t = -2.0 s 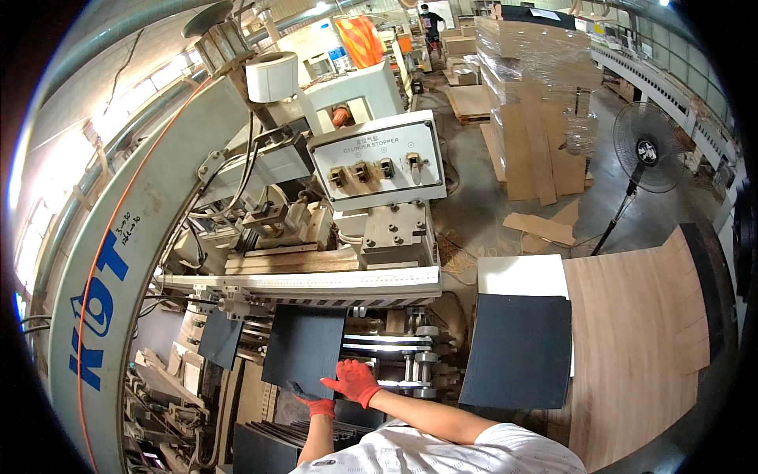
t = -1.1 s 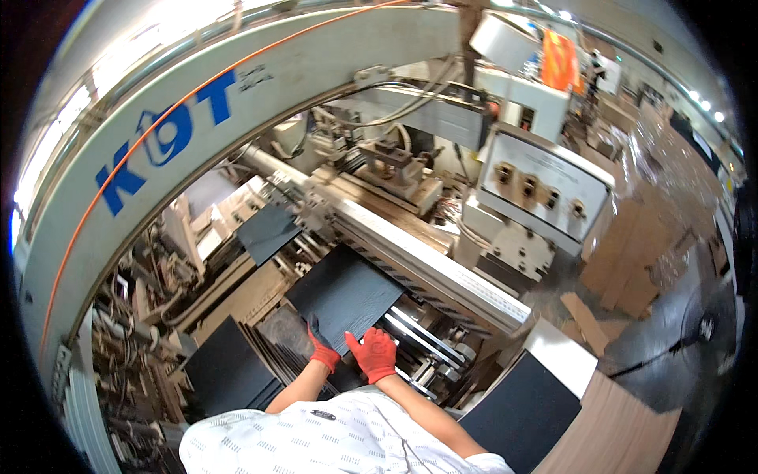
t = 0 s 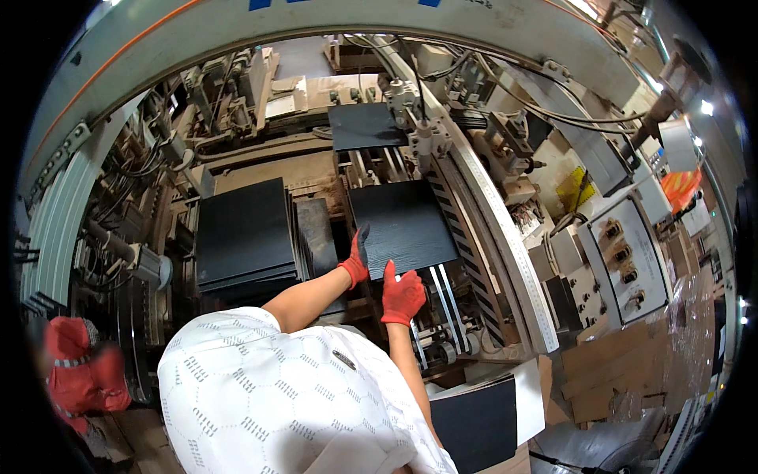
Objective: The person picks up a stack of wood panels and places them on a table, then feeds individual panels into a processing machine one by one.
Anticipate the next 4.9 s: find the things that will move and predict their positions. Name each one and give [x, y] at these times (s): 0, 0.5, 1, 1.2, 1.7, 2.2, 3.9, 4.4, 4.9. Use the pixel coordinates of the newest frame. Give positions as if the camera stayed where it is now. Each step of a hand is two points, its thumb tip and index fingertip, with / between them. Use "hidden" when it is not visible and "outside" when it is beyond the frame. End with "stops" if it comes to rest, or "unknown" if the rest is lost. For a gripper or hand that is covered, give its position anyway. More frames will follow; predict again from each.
black wood-grain panel: [402, 226] [404, 227] [402, 223] [402, 223] [403, 220] [410, 224] [477, 431] [472, 427] [472, 427]
black wood-grain panel: [243, 230] [243, 230] [243, 230] [245, 235] [256, 231] [251, 268] [392, 258] [398, 229] [397, 228]
left hand: [362, 225]/[383, 229] [353, 247]/[358, 252] [249, 281]/[230, 274] [219, 281]/[197, 280] [238, 283]/[234, 289] [237, 317]/[244, 313] [362, 268]/[361, 264] [371, 244]/[367, 239] [366, 238]/[367, 241]
right hand: [390, 263]/[404, 282] [394, 263]/[406, 280] [398, 262]/[407, 283] [402, 263]/[410, 284] [403, 262]/[414, 283] [405, 273]/[398, 279] [462, 422]/[478, 426] [368, 286]/[399, 273] [395, 293]/[405, 272]

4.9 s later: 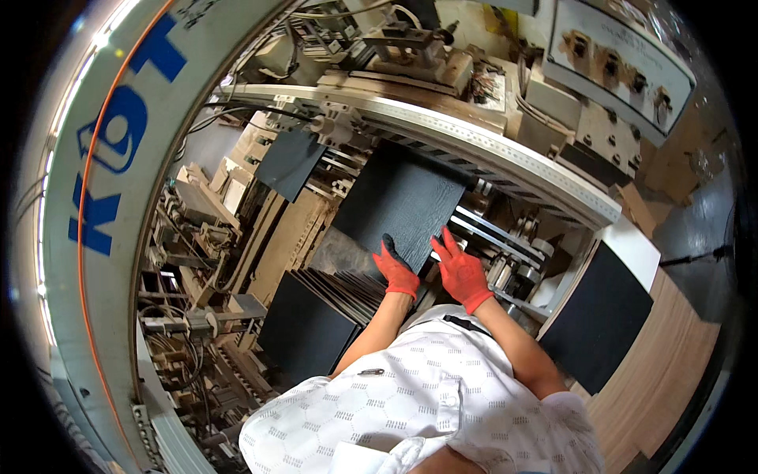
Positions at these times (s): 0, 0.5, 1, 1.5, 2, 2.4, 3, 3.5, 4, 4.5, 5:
black wood-grain panel: [398, 205] [398, 206] [393, 206] [397, 206] [401, 200] [396, 204] [399, 203] [397, 205] [391, 208] [408, 186] [403, 181]
left hand: [383, 238]/[387, 235] [375, 238]/[390, 230] [369, 232]/[387, 220] [373, 233]/[389, 220] [376, 231]/[395, 214] [373, 234]/[394, 218] [380, 234]/[393, 227] [385, 233]/[397, 241] [379, 302]/[368, 296] [307, 335]/[288, 337] [306, 332]/[290, 332]
right hand: [444, 264]/[435, 241] [439, 263]/[431, 240] [437, 259]/[429, 237] [440, 258]/[431, 236] [442, 257]/[435, 233] [438, 262]/[432, 236] [437, 263]/[431, 239] [438, 258]/[431, 235] [444, 245]/[440, 220] [458, 224]/[445, 193] [464, 221]/[454, 178]

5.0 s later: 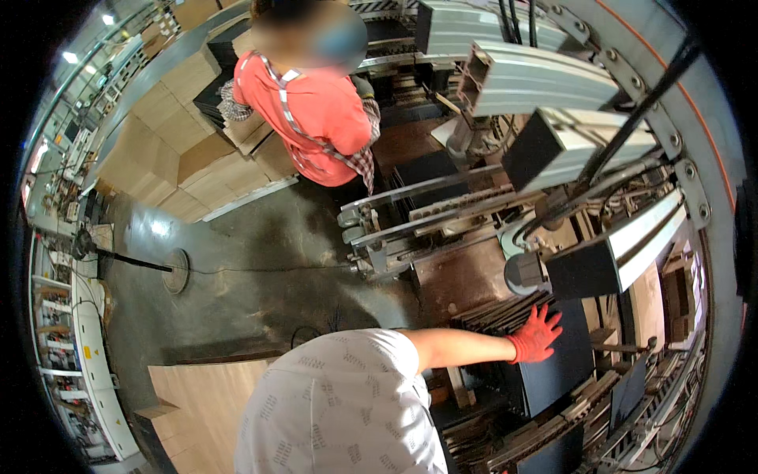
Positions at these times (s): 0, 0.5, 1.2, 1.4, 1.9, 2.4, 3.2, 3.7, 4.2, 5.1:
right hand: outside [509, 469]/outside [507, 459]/[532, 471] [507, 458]/[531, 472] [506, 461]/[530, 473] [507, 464]/outside [506, 469]/outside [506, 471]/outside [505, 471]/outside outside

